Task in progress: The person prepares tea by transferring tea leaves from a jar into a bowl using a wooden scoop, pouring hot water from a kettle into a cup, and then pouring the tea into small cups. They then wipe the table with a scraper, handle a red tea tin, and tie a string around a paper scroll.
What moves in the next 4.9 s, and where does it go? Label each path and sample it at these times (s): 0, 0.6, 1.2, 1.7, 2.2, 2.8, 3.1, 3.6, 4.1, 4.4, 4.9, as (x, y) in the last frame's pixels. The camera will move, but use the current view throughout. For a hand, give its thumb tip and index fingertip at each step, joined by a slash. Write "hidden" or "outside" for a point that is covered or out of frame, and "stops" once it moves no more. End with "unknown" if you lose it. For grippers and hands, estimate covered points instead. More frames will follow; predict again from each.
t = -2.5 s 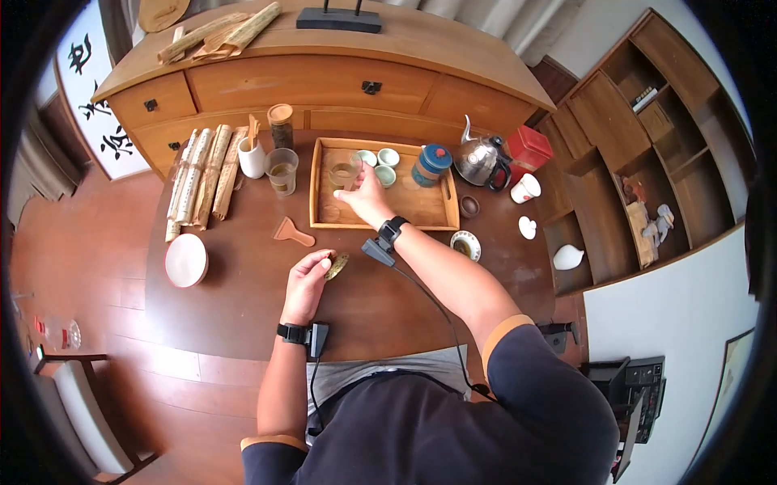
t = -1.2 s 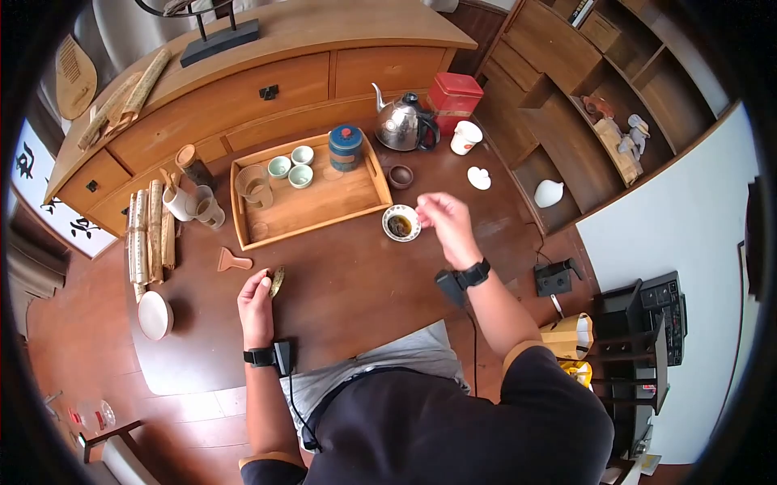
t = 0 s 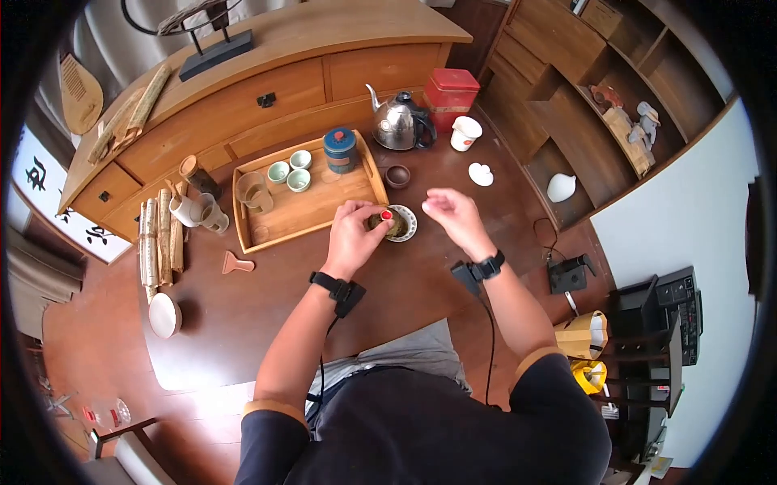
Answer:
gaiwan lid with red knob: (388, 222) (400, 220) (358, 248) (333, 260) (306, 274) (292, 274) stops
steel gooseneck kettle: (398, 122) (398, 122) (399, 122) (427, 131) (470, 232) (465, 245) stops
left hand: (387, 224)/(380, 212) (403, 226)/(397, 213) (353, 250)/(349, 239) (327, 262)/(326, 253) (298, 273)/(299, 264) (285, 274)/(288, 263) stops
right hand: (424, 205)/(428, 194) (440, 154)/(446, 150) (424, 102)/(417, 111) (469, 115)/(459, 122) (519, 211)/(501, 212) (495, 220)/(489, 221) (488, 218)/(485, 221) stops

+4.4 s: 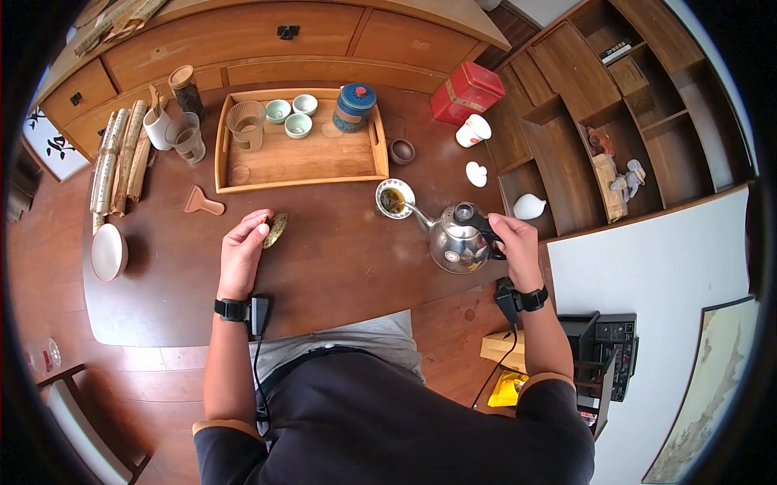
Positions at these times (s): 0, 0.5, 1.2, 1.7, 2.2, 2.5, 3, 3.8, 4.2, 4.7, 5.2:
gaiwan lid with red knob: (276, 229) (275, 230) (277, 229) (276, 228) (285, 228) (374, 202) (412, 197) (416, 196) (401, 196) stops
steel gooseneck kettle: (461, 238) (462, 238) (471, 159) (424, 110) stops
left hand: (263, 227)/(269, 215) (265, 228)/(269, 216) (266, 230)/(271, 217) (268, 231)/(271, 217) (277, 229)/(279, 216) (365, 203)/(363, 188) (404, 199)/(404, 183) (334, 225)/(331, 213) (245, 249)/(248, 244) stops
right hand: (492, 218)/(485, 219) (497, 220)/(489, 222) (529, 167)/(508, 167) (470, 100)/(462, 112) (460, 100)/(448, 110) (467, 150)/(472, 146) (459, 238)/(464, 228) (432, 228)/(447, 214) (404, 198)/(407, 190) (399, 199)/(405, 185) (382, 216)/(406, 176)

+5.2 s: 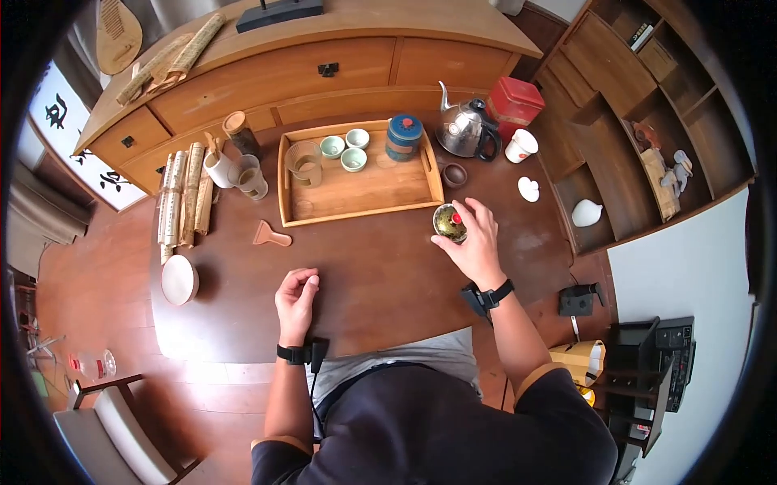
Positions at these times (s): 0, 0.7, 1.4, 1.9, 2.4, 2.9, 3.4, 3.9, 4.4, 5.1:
gaiwan lid with red knob: (452, 222) (450, 222) (454, 222) (471, 201) stops
patterned gaiwan tea bowl: (449, 223) (447, 223) (454, 222) (470, 202) stops
white shallow bowl: (178, 279) (178, 279) (178, 279) (178, 279) (178, 279) (178, 279) (178, 279) (173, 282) (169, 279) (156, 284)
left hand: (315, 278)/(316, 273) (315, 278)/(317, 273) (315, 279)/(317, 275) (310, 277)/(313, 270) (313, 278)/(314, 272) (313, 277)/(316, 272) (303, 276)/(305, 270) (195, 294)/(156, 299) (199, 285)/(148, 272) (164, 246)/(154, 241)
right hand: (438, 241)/(458, 202) (437, 243)/(455, 201) (444, 237)/(459, 199) (460, 214)/(478, 180) (454, 213)/(477, 180) (457, 211)/(481, 179) (463, 214)/(491, 186) (454, 247)/(444, 254) (450, 246)/(440, 248) (450, 246)/(439, 246)

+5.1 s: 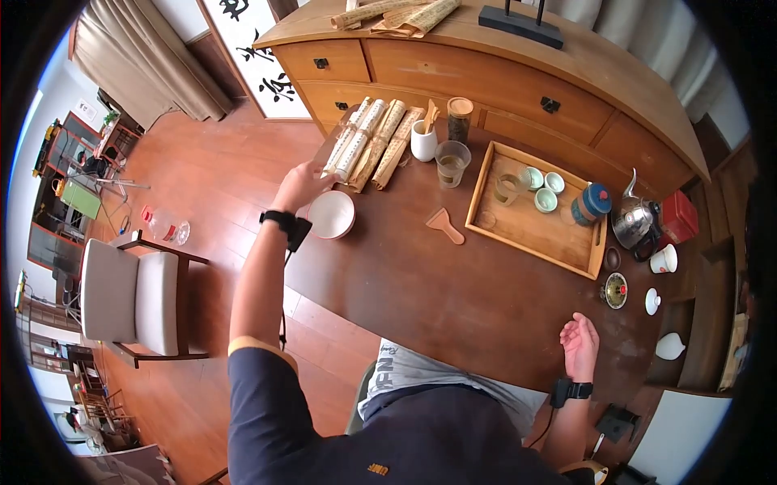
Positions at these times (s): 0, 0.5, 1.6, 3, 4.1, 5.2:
tan paper scroll tied with twine: (376, 145) (376, 145) (376, 145) (387, 129) (383, 140) (491, 261)
left hand: (337, 178)/(324, 167) (351, 167)/(338, 156) (340, 153)/(332, 146) (395, 170)/(381, 157) (376, 169)/(367, 161) (471, 311)/(487, 298)

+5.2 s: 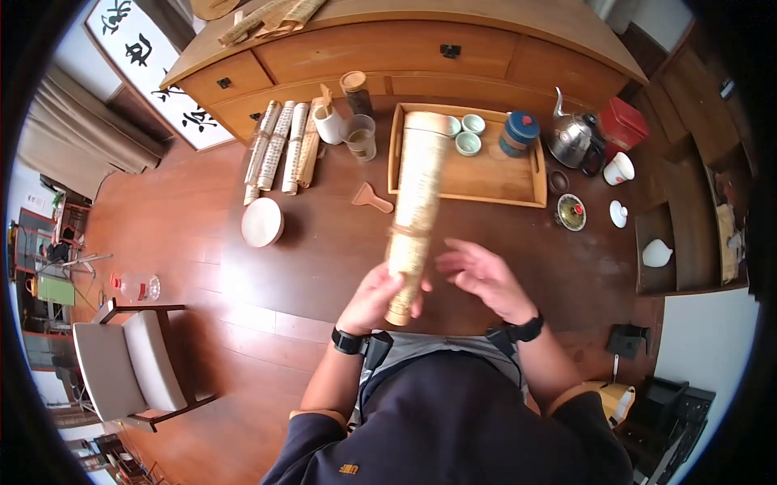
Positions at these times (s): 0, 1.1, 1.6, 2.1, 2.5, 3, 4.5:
tan paper scroll tied with twine: (413, 218) (503, 268) (503, 269) (503, 270) (501, 270) (499, 270) (451, 265)
left hand: (399, 274)/(421, 256) (295, 162)/(296, 163) (297, 151)/(294, 157) (306, 186)/(301, 189) (318, 175)/(302, 178) (306, 166)/(303, 169) (456, 270)/(462, 260)
right hand: (460, 274)/(448, 246) (494, 285)/(490, 274) (492, 287)/(490, 275) (494, 286)/(490, 276) (493, 284)/(487, 275) (491, 283)/(486, 274) (466, 287)/(470, 272)

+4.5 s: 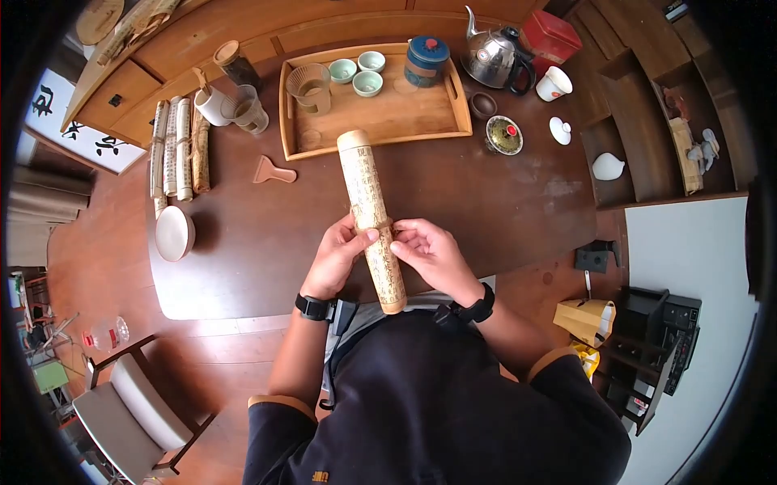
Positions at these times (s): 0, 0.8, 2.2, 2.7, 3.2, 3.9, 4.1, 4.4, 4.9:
tan paper scroll tied with twine: (371, 223) (395, 225) (399, 227) (402, 228) (396, 226) (397, 228) stops
left hand: (375, 230)/(383, 216) (390, 242)/(384, 211) (390, 238)/(386, 237) (380, 236)/(384, 234) (356, 224)/(368, 216) (410, 244)/(388, 218) (403, 243)/(382, 212) (403, 255)/(379, 216) (402, 258)/(392, 217)
right hand: (393, 246)/(395, 227) (413, 224)/(407, 215) (420, 228)/(417, 211) (425, 227)/(426, 205) (411, 232)/(408, 221) (424, 214)/(418, 215) (436, 207)/(423, 208) (409, 247)/(412, 224) (436, 214)/(429, 215)

